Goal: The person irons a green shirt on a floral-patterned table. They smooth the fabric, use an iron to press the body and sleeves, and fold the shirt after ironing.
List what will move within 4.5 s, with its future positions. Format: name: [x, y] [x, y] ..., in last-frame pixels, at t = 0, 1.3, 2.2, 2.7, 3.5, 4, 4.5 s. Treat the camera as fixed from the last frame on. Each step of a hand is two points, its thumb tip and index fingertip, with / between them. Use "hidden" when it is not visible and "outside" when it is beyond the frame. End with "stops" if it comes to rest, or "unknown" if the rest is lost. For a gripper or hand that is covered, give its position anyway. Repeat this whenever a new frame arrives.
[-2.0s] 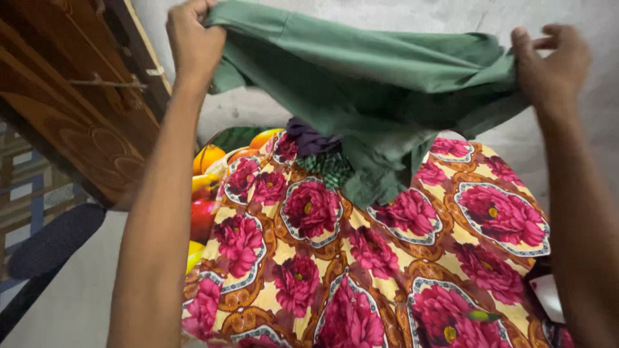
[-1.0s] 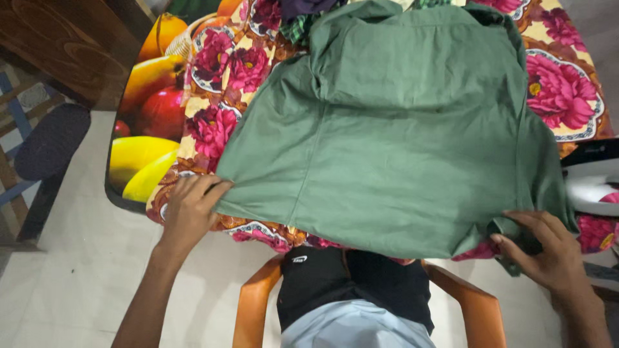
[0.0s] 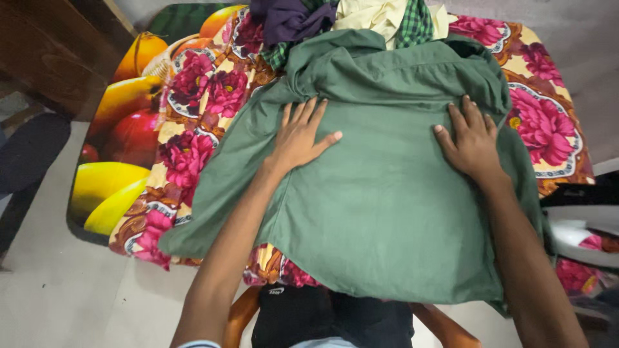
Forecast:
green shirt: [377, 164] [397, 173] stops
left hand: [340, 139]/[323, 101] [282, 261]/[284, 234] [325, 280]/[321, 263] [345, 287]/[350, 281] [336, 291]/[332, 280] [367, 232]/[355, 181] [355, 241]/[339, 177]
right hand: [436, 132]/[451, 107] [442, 285]/[461, 238] [464, 277]/[475, 259] [420, 307]/[429, 289] [426, 308]/[433, 302] [405, 222]/[418, 186] [448, 212]/[472, 180]

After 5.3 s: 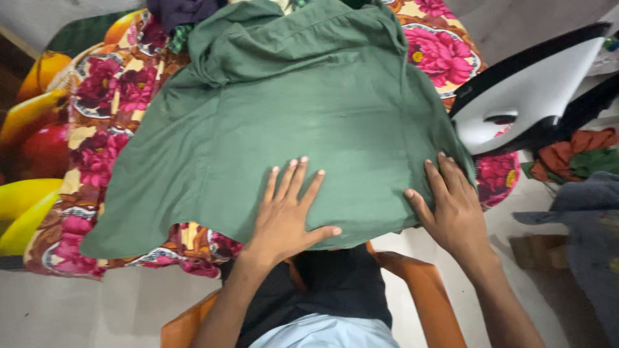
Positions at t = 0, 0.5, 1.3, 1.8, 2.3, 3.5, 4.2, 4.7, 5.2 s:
white and black clothes iron: [522, 97] [522, 97] [487, 139] [322, 198] [265, 144] [335, 181] [326, 101] [359, 156] [370, 176]
left hand: [340, 233]/[320, 170] [456, 222]/[443, 151] [479, 289]/[473, 194] [290, 250]/[270, 198] [290, 251]/[271, 202] [331, 249]/[318, 195] [330, 252]/[327, 201] [332, 256]/[328, 205] [334, 253]/[339, 208]
right hand: [408, 192]/[430, 162] [481, 161]/[519, 145] [493, 196]/[518, 175] [340, 191]/[329, 149] [281, 130]/[274, 97] [353, 182]/[354, 141] [332, 86]/[334, 59] [368, 145]/[375, 112] [387, 171]/[396, 137]

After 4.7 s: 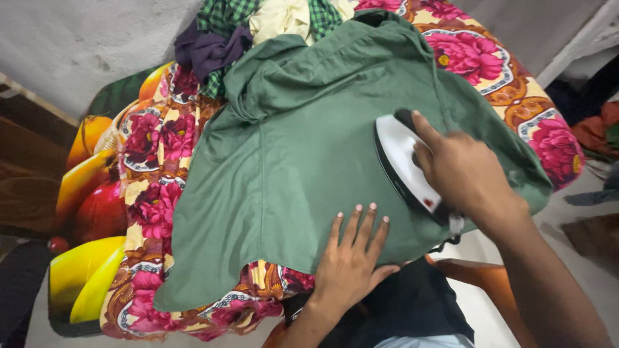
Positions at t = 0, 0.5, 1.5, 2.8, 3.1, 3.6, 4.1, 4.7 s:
white and black clothes iron: [416, 164] [437, 185] [416, 139] [314, 245] [299, 199] [292, 132] [297, 153] [325, 241]
left hand: [398, 272]/[384, 219] [398, 269]/[397, 220] [399, 282]/[395, 231] [265, 269]/[237, 250] [265, 269]/[240, 250] [259, 270]/[235, 250] [262, 267]/[236, 251] [316, 294]/[278, 255]
right hand: [418, 151]/[418, 117] [446, 175]/[448, 138] [421, 126]/[417, 92] [309, 248]/[344, 225] [286, 197]/[320, 175] [267, 119]/[302, 100] [264, 143]/[304, 123] [299, 238]/[347, 215]

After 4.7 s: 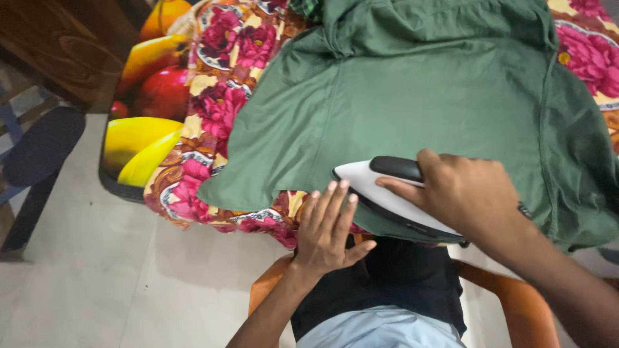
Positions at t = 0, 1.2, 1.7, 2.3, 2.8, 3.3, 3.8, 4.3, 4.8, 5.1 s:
white and black clothes iron: [406, 196] [462, 120] [511, 195] [510, 129] [537, 137] [538, 189] [542, 167] [523, 126] [444, 196] [432, 190]
left hand: [374, 241]/[351, 194] [385, 239]/[371, 200] [454, 259]/[451, 214] [440, 248]/[457, 219] [440, 244]/[458, 220] [432, 239]/[454, 218] [435, 236]/[455, 217] [432, 251]/[452, 225] [388, 233]/[360, 189] [386, 225]/[354, 183]
right hand: [384, 184]/[438, 181] [441, 104]/[486, 99] [501, 180]/[561, 191] [504, 98]/[548, 101] [555, 166]/[584, 121] [544, 220]/[589, 186] [551, 193]/[595, 167] [531, 144]/[563, 112] [497, 209]/[481, 168] [474, 202]/[466, 164]

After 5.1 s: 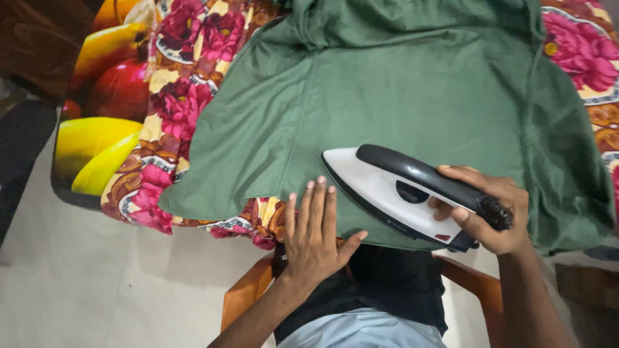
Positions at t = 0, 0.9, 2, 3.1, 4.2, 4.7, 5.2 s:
white and black clothes iron: [408, 193] [348, 108] [373, 112] [450, 206] [496, 155] outside outside
left hand: [364, 231]/[329, 188] [337, 217]/[298, 178] [303, 207]/[294, 176] [304, 204]/[292, 172] [454, 190]/[455, 164] outside outside
right hand: [452, 206]/[442, 165] [356, 111]/[370, 77] [385, 115]/[401, 80] [475, 231]/[490, 192] [491, 182]/[524, 149] [614, 200]/outside [616, 186]/outside

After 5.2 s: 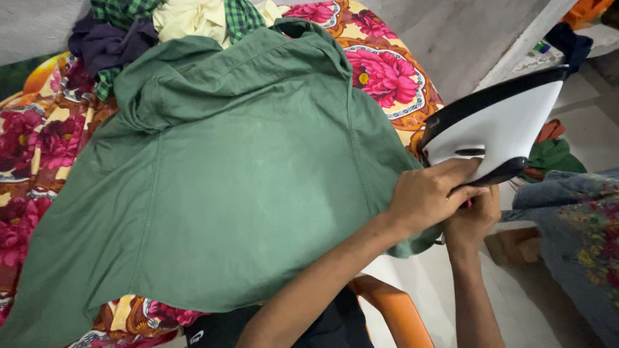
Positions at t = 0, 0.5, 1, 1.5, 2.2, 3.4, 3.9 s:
green shirt: [242, 169] [242, 169] [242, 169] [243, 163] [243, 137] [237, 176] [239, 211]
white and black clothes iron: [488, 130] [452, 148] stops
left hand: [481, 190]/[475, 165] [443, 235]/[436, 195] [202, 309]/[182, 270] [121, 310]/[115, 285] [104, 211]/[102, 203] [70, 328]/[90, 301] outside
right hand: [453, 181]/[468, 173] [456, 196]/[486, 184] [392, 244]/[415, 217] [385, 256]/[370, 228] [393, 170]/[402, 165] [420, 222]/[415, 211] [420, 250]/[420, 241]

